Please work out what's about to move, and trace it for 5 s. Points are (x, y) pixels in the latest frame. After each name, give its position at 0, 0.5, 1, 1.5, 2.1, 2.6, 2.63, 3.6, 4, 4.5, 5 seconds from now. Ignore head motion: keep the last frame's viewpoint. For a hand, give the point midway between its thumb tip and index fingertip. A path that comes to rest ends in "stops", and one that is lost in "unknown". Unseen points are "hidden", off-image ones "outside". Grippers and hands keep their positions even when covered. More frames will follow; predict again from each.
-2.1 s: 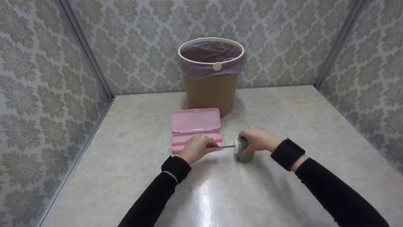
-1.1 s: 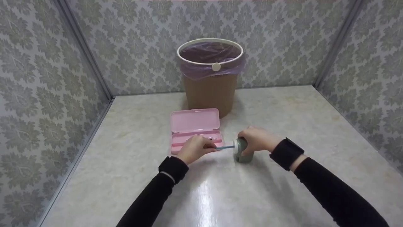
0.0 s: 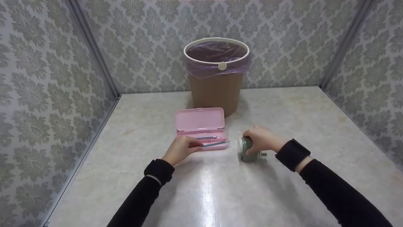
blue pencil: (215, 144) (211, 136) (220, 127) (227, 126) (231, 129) (228, 136) (228, 136) (221, 149) (222, 147) (220, 148) (212, 146)
left hand: (200, 147) (200, 140) (209, 137) (217, 137) (221, 141) (221, 140) (221, 141) (216, 148) (213, 147) (207, 150) (197, 146)
right hand: (243, 146) (242, 145) (240, 142) (231, 132) (225, 133) (224, 137) (224, 138) (224, 147) (224, 146) (227, 148) (219, 145)

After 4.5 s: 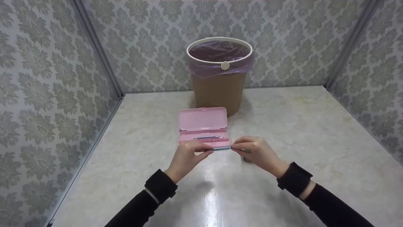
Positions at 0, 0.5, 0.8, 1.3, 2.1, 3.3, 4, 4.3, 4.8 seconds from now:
blue pencil: (222, 148) (214, 145) (208, 139) (201, 134) stops
left hand: (209, 150) (199, 145) (187, 140) stops
right hand: (229, 148) (221, 145) (219, 140) (209, 133) (206, 132) (209, 133) (209, 133) (208, 133) (213, 128)

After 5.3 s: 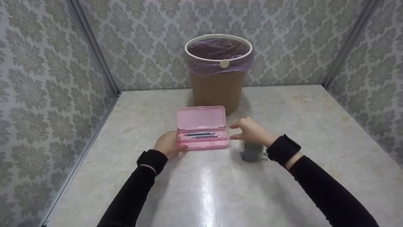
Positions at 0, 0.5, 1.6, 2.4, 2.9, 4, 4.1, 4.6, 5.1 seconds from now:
green crank pencil sharpener: (251, 149) (252, 149) (248, 144) (242, 143) (240, 144) (237, 153) (237, 152) (233, 148) (232, 149)
left hand: (182, 140) (189, 138) (229, 148) (233, 148) (231, 148) (228, 156) (227, 156) (222, 149) (226, 151)
right hand: (226, 133) (241, 140) (245, 141) (239, 142) (238, 142) (238, 149) (238, 149) (234, 148) (230, 150)

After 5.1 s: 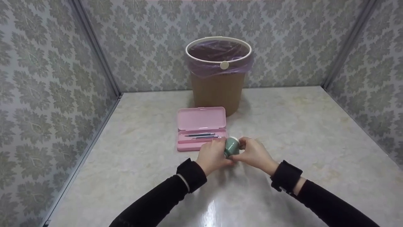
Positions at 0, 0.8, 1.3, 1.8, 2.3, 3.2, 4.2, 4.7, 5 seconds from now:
green crank pencil sharpener: (231, 148) (230, 150) (227, 155) stops
right hand: (230, 150) (232, 153) (230, 159) (226, 160) (227, 160) (227, 162) (228, 162) (236, 161) (237, 161)

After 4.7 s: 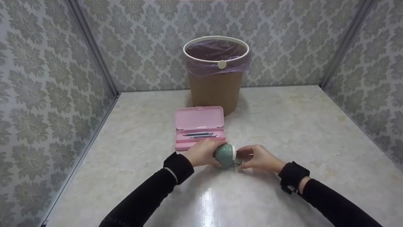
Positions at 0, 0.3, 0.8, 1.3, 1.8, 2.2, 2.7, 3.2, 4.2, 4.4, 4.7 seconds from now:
clear plastic shavings drawer: (237, 161) (238, 161) (242, 160) (247, 150) (250, 111) (251, 74) (247, 49) (235, 47) hidden hidden hidden
right hand: (234, 160) (235, 160) (243, 160) (247, 149) (252, 111) (252, 77) (244, 54) (238, 46) (225, 43) (223, 43) (221, 45)

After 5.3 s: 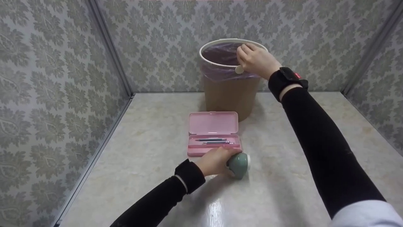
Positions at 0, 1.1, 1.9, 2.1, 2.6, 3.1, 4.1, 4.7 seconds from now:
clear plastic shavings drawer: hidden (251, 52) (262, 53) (267, 56) (271, 72) (268, 110) (260, 168) (252, 170)
right hand: (238, 52) (255, 48) (262, 55) (264, 58) (270, 76) (270, 112) (261, 167) (252, 169)

